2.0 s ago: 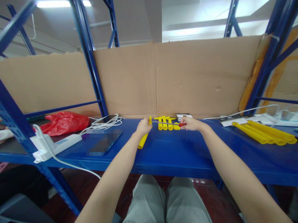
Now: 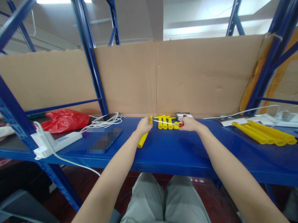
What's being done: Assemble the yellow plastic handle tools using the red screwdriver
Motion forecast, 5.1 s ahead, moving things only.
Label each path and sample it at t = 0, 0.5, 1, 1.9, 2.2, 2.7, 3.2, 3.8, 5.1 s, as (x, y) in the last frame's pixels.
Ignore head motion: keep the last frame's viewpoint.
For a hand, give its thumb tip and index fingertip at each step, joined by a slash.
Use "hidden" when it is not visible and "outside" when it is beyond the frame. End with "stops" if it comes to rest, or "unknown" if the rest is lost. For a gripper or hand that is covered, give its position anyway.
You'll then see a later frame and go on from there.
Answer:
red-handled screwdriver: (176, 125) (176, 126) (176, 125) (176, 124) (176, 125) (176, 125) (175, 130) (171, 133) (171, 133)
yellow plastic scraper handle: (144, 135) (145, 135) (145, 135) (146, 135) (146, 135) (146, 135) (146, 135) (153, 134) (153, 135)
left hand: (151, 124)/(151, 122) (151, 124)/(151, 122) (151, 124)/(151, 122) (151, 124)/(151, 121) (151, 124)/(151, 121) (151, 124)/(151, 121) (151, 124)/(152, 121) (160, 124)/(161, 120) (163, 125)/(164, 122)
right hand: (181, 129)/(183, 128) (180, 132)/(183, 131) (180, 129)/(183, 130) (181, 128)/(183, 128) (182, 129)/(183, 130) (183, 130)/(183, 132) (182, 134)/(183, 132) (168, 128)/(165, 127) (166, 121)/(167, 122)

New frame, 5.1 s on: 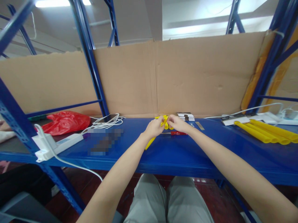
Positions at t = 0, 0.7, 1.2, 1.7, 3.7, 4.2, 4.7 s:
yellow plastic scraper handle: (154, 136) (155, 132) (184, 126) (187, 125) (153, 130) stops
left hand: (164, 125)/(165, 122) (163, 120)/(161, 117) (186, 118)/(187, 117) (189, 118)/(190, 117) (167, 125)/(173, 123) stops
right hand: (167, 121)/(168, 122) (198, 123)/(195, 125) (194, 126)/(193, 127) (198, 123)/(195, 123) (197, 118)/(197, 122) unknown

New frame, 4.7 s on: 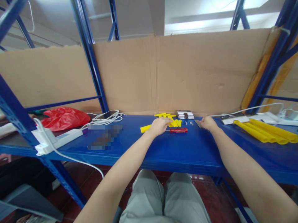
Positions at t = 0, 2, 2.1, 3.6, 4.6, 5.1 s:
yellow plastic scraper handle: (152, 127) (151, 128) (151, 128) (153, 116) (155, 118) (156, 118)
left hand: (167, 124)/(172, 122) (168, 122)/(172, 121) (168, 122)/(172, 121) (154, 117)/(154, 114) (156, 122)/(158, 120) (159, 119)/(161, 114)

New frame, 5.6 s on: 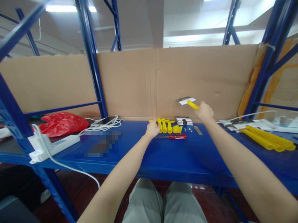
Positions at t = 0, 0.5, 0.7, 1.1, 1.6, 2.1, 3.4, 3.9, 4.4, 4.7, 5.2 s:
red-handled screwdriver: (170, 137) (170, 137) (170, 137) (170, 137) (170, 137) (170, 137) (170, 137) (170, 137) (172, 138) (176, 131) (182, 122)
yellow plastic scraper handle: (196, 107) (174, 121) (172, 123) (171, 124) (169, 127) (154, 116) (153, 131) (149, 136) (147, 138) stops
black and white card sleeve: (185, 100) (163, 116) (162, 117) (164, 118) (161, 119) (175, 115) (185, 118) stops
left hand: (159, 124)/(159, 118) (163, 126)/(163, 121) (164, 126)/(164, 121) (169, 127)/(170, 121) (164, 121)/(165, 116) (139, 110)/(149, 113) (156, 117)/(156, 117) (155, 124)/(156, 123) (155, 125)/(155, 123) (154, 124)/(154, 123) (156, 126)/(156, 126)
right hand: (196, 110)/(198, 106) (173, 123)/(174, 117) (171, 124)/(172, 117) (168, 125)/(169, 116) (170, 120)/(167, 122) (180, 110)/(183, 115) (192, 117)/(190, 114) (181, 130)/(178, 126) (175, 140)/(174, 139) (181, 132)/(179, 131) (187, 124)/(186, 123)

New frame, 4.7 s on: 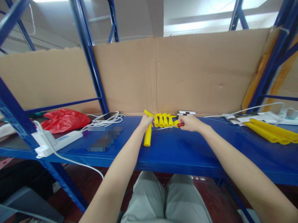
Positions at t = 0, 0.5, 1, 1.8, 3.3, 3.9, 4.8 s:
red-handled screwdriver: (177, 126) (183, 117) (182, 118) (182, 120) (182, 123) (181, 124) (182, 121)
left hand: (155, 119)/(155, 117) (157, 121)/(157, 121) (156, 122)/(157, 120) (155, 123)/(157, 123) (156, 123)/(157, 123) (155, 122)/(157, 122) (157, 122)/(160, 122)
right hand: (182, 127)/(180, 126) (189, 118)/(187, 118) (187, 118)/(186, 119) (187, 122)/(186, 122) (187, 125)/(188, 126) (185, 126)/(187, 126) (187, 123)/(187, 122)

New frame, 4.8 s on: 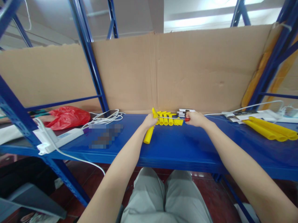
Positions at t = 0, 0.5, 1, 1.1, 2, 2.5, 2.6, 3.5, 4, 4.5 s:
red-handled screwdriver: (182, 119) (181, 120) (181, 121) (181, 121) (181, 121) (182, 121) (182, 122) (183, 122) (185, 122) (177, 129)
right hand: (187, 120)/(186, 120) (185, 123)/(186, 123) (186, 124)/(187, 125) (185, 124)/(187, 125) (187, 124)/(188, 125) (188, 125)/(189, 126) (188, 125)/(189, 126) (189, 126)/(191, 127) (191, 127)/(193, 126) (179, 132)/(178, 131)

